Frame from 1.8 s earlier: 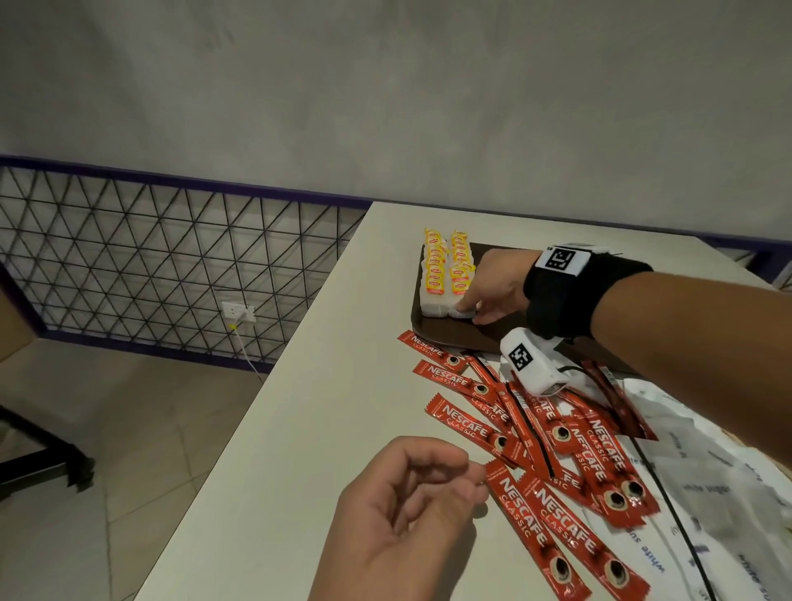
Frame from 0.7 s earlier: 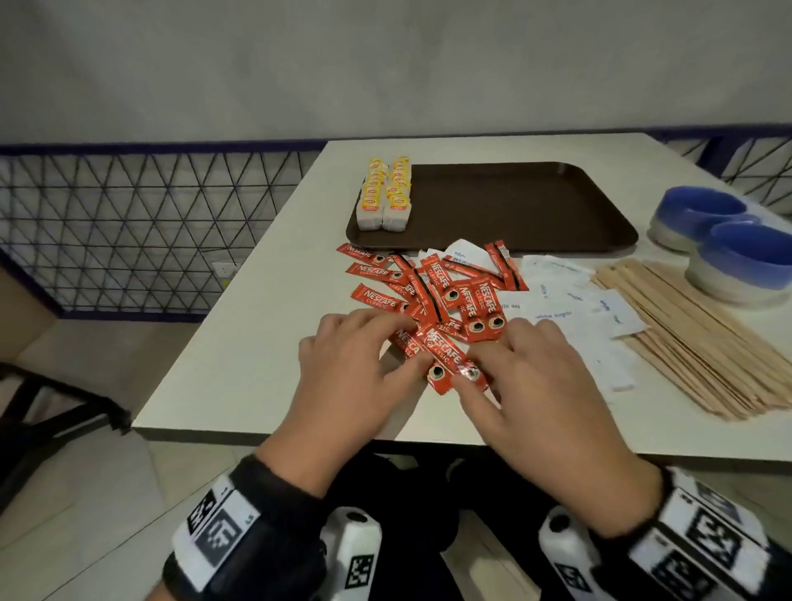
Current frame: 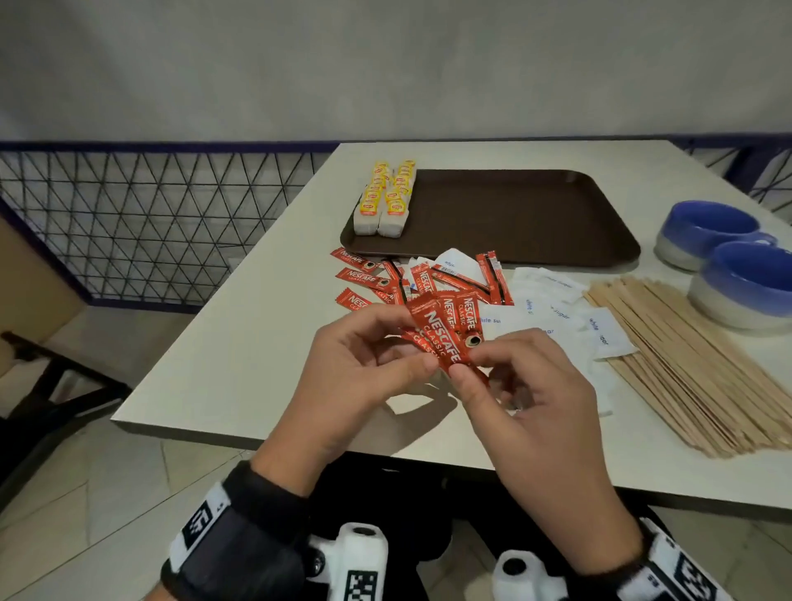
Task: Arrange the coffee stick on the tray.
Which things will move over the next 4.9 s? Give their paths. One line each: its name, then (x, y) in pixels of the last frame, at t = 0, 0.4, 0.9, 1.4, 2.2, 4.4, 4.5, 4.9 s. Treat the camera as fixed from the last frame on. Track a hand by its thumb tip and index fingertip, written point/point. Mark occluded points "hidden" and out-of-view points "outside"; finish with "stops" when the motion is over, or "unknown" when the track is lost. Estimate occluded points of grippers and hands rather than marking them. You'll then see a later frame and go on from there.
red Nescafe coffee stick: (443, 335) (430, 352) (406, 336) (407, 348) (412, 339) hidden hidden hidden
red Nescafe coffee stick: (427, 347) (422, 359) (403, 355) (402, 365) (414, 352) hidden hidden hidden
pair of red Nescafe coffee sticks: (463, 315) (463, 315) (463, 315) (460, 334) (453, 272) hidden hidden hidden
left hand: (435, 368)/(418, 329) (428, 354)/(406, 299) (399, 328)/(374, 287) (402, 339)/(383, 295) (408, 337)/(397, 309) unknown
right hand: (457, 373)/(464, 364) (453, 381)/(450, 356) (458, 359)/(461, 357) (448, 335)/(472, 325) (452, 304)/(467, 296) unknown

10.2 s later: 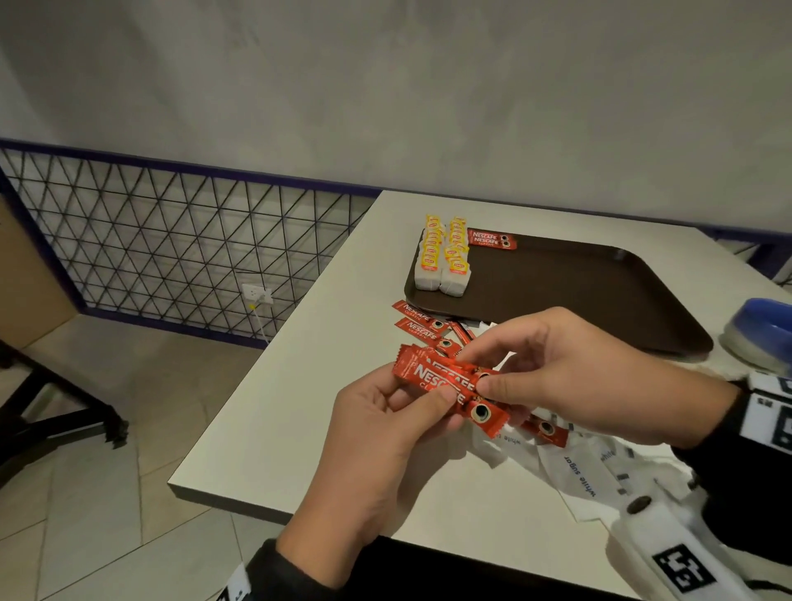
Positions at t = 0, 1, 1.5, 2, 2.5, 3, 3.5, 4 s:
red Nescafe coffee stick: (448, 389) hidden hidden hidden hidden hidden hidden (487, 248)
red Nescafe coffee stick: (455, 371) hidden hidden hidden hidden hidden hidden (488, 242)

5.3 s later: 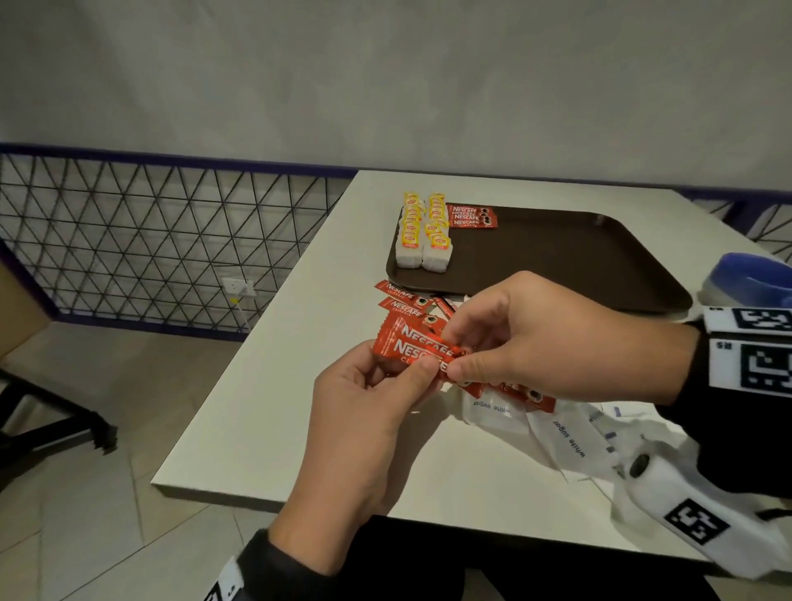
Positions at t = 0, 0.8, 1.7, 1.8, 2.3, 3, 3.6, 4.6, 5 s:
red Nescafe coffee stick: (418, 357) hidden hidden hidden hidden hidden (474, 233) stops
red Nescafe coffee stick: (424, 338) hidden hidden hidden hidden hidden (473, 228) stops
red Nescafe coffee stick: (576, 351) (576, 351) (576, 351) (576, 351) (576, 351) (576, 351) hidden (481, 359) (483, 358)
red Nescafe coffee stick: (468, 367) (468, 367) (468, 367) (468, 367) (468, 367) (468, 367) (468, 367) (452, 354) (445, 348)

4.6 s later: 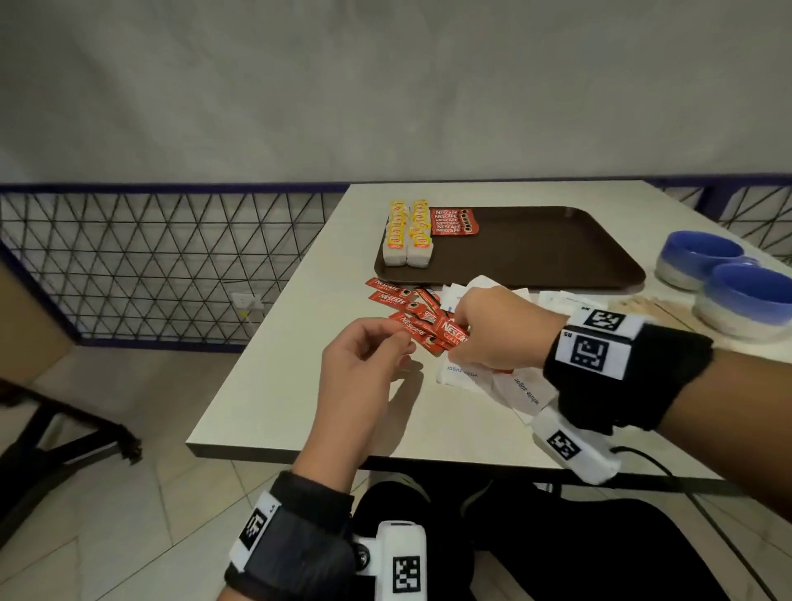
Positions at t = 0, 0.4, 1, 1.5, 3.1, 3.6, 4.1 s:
red Nescafe coffee stick: (453, 332) (449, 326) (450, 318) (436, 339) (437, 347) (472, 302) hidden
red Nescafe coffee stick: (432, 343) (425, 326) (418, 346) (422, 358) (423, 368) (466, 343) hidden
left hand: (409, 336)/(409, 332) (415, 330)/(403, 312) (423, 341)/(424, 339) (436, 354)/(435, 342) (411, 355)/(424, 360) (420, 339)/(406, 343) unknown
right hand: (454, 349)/(469, 345) (449, 337)/(457, 354) (461, 332)/(438, 318) (451, 352)/(446, 333) (466, 349)/(466, 331) (482, 322)/(471, 317) unknown

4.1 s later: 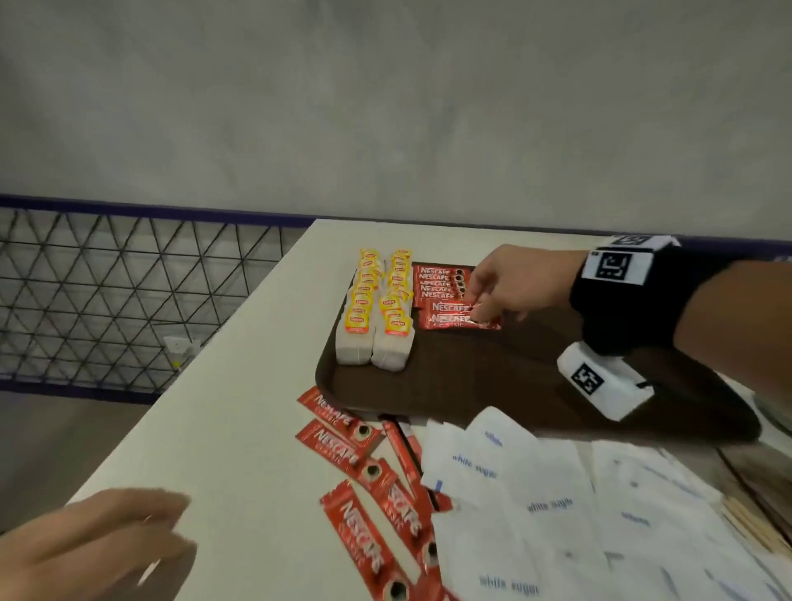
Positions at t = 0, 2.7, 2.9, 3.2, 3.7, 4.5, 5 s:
red Nescafe coffee stick: (366, 544) (366, 544) (366, 544) (366, 544) (329, 562) outside outside

